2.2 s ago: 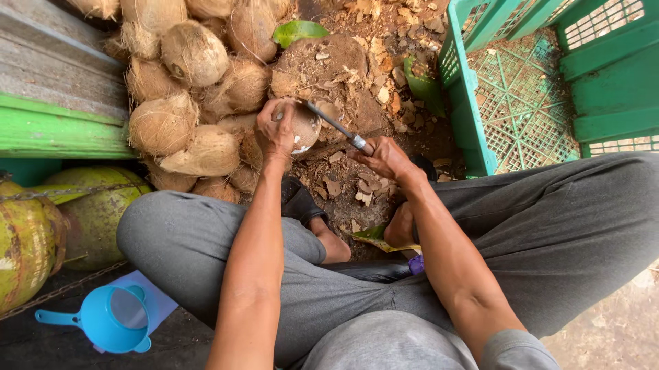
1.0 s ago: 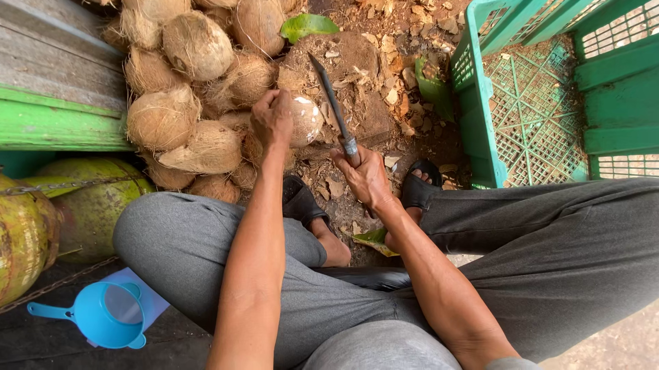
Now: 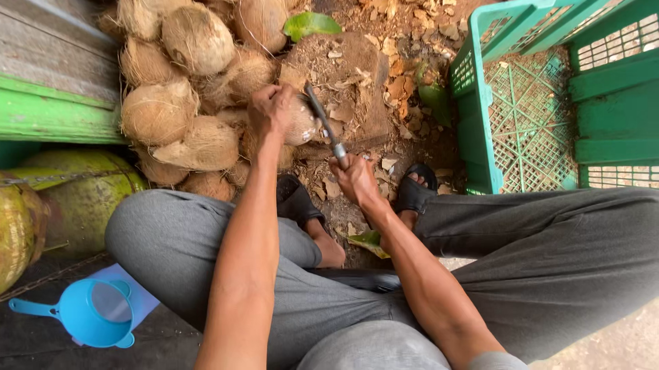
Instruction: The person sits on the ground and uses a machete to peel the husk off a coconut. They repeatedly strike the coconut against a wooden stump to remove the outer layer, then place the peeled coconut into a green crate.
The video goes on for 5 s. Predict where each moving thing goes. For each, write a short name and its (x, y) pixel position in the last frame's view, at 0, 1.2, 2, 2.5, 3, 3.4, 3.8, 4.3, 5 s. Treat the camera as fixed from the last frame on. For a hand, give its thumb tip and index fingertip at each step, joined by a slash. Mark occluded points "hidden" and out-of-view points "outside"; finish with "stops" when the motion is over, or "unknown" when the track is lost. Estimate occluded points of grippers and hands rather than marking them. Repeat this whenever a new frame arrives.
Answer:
machete with wooden handle: (335, 144) (339, 141) (349, 139) (347, 137) (382, 129) (449, 104) (397, 128) (409, 125) (416, 105)
peeled coconut with white spots: (292, 120) (291, 112) (549, 149) (563, 115) (535, 125) stops
brown fibrous coconut: (159, 113) (159, 113) (159, 113) (159, 113) (193, 86) (194, 91) (206, 68) (315, 126) (317, 114)
left hand: (284, 88)/(289, 108) (264, 88)/(256, 101) (547, 177)/(543, 141) (538, 154)/(542, 131) (223, 107)/(161, 46) (218, 119)/(170, 62) (237, 94)/(185, 52) (339, 142)/(304, 92) (297, 94)/(303, 103)
right hand: (335, 163)/(335, 173) (336, 163)/(350, 176) (342, 160)/(355, 175) (343, 159)/(357, 171) (371, 149)/(382, 165) (424, 123)/(424, 141) (389, 152)/(393, 162) (388, 149)/(394, 159) (388, 148)/(388, 164)

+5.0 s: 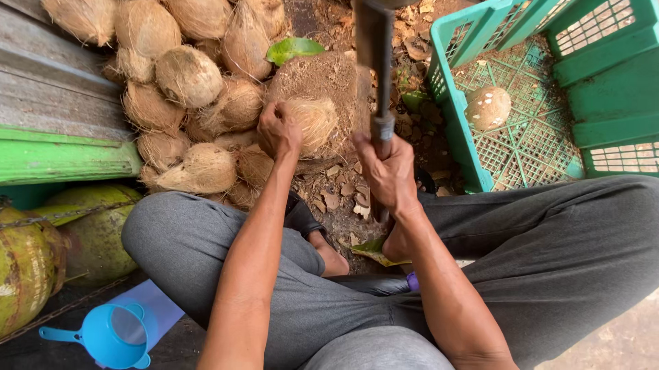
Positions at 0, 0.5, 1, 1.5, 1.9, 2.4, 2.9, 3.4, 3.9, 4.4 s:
machete with wooden handle: (381, 103) (389, 104) (351, 141) (339, 143) (339, 151) (356, 138) (340, 146) (340, 153) (346, 142) (357, 116)
brown fibrous coconut: (307, 125) (307, 126) (305, 138) (311, 133) (310, 136) (310, 129) (302, 128) (295, 133) (300, 142) (304, 134)
left hand: (278, 107)/(286, 116) (280, 109)/(288, 121) (282, 107)/(285, 115) (294, 103)/(291, 101) (305, 104)/(281, 107) (293, 105)/(289, 112) (281, 105)/(283, 107) (301, 118)/(262, 119) (282, 120)/(283, 145) (323, 152)/(295, 113)
right hand: (360, 147)/(364, 161) (348, 148)/(353, 171) (329, 157)/(336, 176) (331, 166)/(339, 177) (329, 165)/(342, 180) (335, 152)/(343, 166) (336, 177)/(344, 185) (340, 179)/(351, 192) (341, 167)/(352, 179) (338, 138)/(347, 141)

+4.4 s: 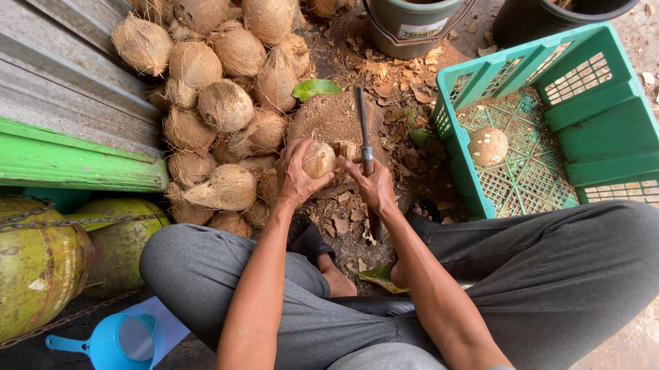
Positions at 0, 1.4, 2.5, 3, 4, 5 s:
machete with wooden handle: (367, 147) (430, 26) (337, 119) (367, 157) (460, 48) (368, 164)
brown fibrous coconut: (313, 162) (303, 157) (301, 157) (291, 154) (289, 158) (305, 163)
strip of coconut husk: hidden hidden hidden (328, 191) (342, 30) hidden
left hand: (333, 178)/(310, 141) (323, 163)/(292, 137) (316, 157)/(289, 135) (287, 136)/(278, 136) (302, 139)/(270, 138) (289, 140)/(291, 155)
right hand: (349, 165)/(356, 169) (401, 12)/(411, 10) (320, 137)/(328, 130) (351, 177)/(352, 169) (427, 12)/(437, 9) (350, 189)/(356, 195)

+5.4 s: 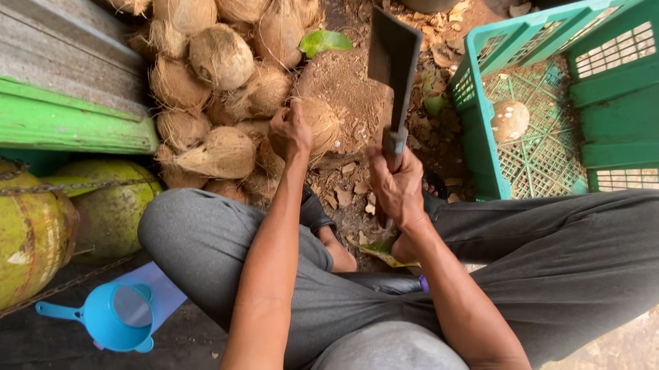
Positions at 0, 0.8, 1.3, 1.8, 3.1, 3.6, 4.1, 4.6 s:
machete with wooden handle: (395, 121) (364, 147) (370, 143) (412, 119) (377, 150) (378, 160) (351, 161) (353, 159)
brown fibrous coconut: (310, 126) (312, 141) (312, 134) (317, 128) (313, 144) (312, 144) (312, 138) (311, 143)
left hand: (291, 106)/(295, 122) (292, 103)/(274, 118) (298, 105)/(301, 127) (300, 110)/(304, 129) (300, 113)/(296, 134) (298, 116)/(292, 132) (296, 110)/(292, 128) (298, 115)/(293, 126)
right hand: (369, 162)/(373, 174) (352, 163)/(362, 167) (363, 170)/(369, 183) (378, 162)/(375, 176) (359, 175)/(372, 192) (357, 179)/(362, 193) (344, 181)/(357, 197) (348, 181)/(362, 194)

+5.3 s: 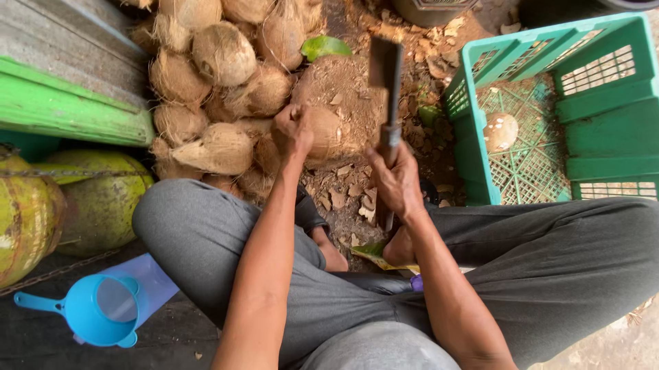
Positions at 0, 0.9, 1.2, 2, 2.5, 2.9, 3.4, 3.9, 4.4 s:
machete with wooden handle: (390, 125) (389, 135) (382, 143) (393, 128) (390, 143) (359, 148) (361, 147) (374, 145) (379, 142)
right hand: (370, 157)/(376, 165) (362, 166)/(366, 183) (362, 159)/(368, 176) (370, 159)/(372, 171) (363, 159)/(368, 178) (361, 169)/(363, 178) (358, 167)/(368, 178) (361, 170)/(367, 186) (357, 163)/(358, 179)

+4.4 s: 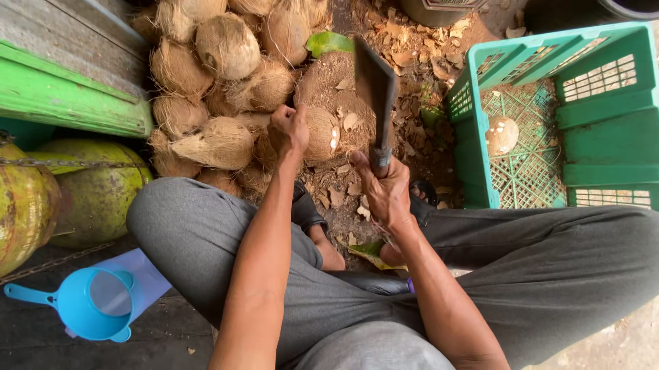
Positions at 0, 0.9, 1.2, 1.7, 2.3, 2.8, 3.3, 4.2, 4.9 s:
machete with wooden handle: (382, 142) (365, 149) (379, 149) (359, 154) (368, 142) (377, 139) (370, 153) (355, 147) (379, 125)
left hand: (300, 106)/(299, 123) (314, 96)/(300, 105) (308, 98)/(302, 109) (307, 91)/(301, 107) (300, 99)/(295, 109) (296, 103)/(295, 113) (299, 100)/(298, 114) (317, 112)/(283, 118) (314, 103)/(289, 107)
right hand: (359, 163)/(360, 179) (358, 165)/(366, 173) (360, 166)/(364, 182) (350, 170)/(358, 185) (359, 160)/(363, 173) (359, 161)/(364, 180) (354, 165)/(356, 175) (347, 169)/(356, 177) (366, 149)/(371, 158)

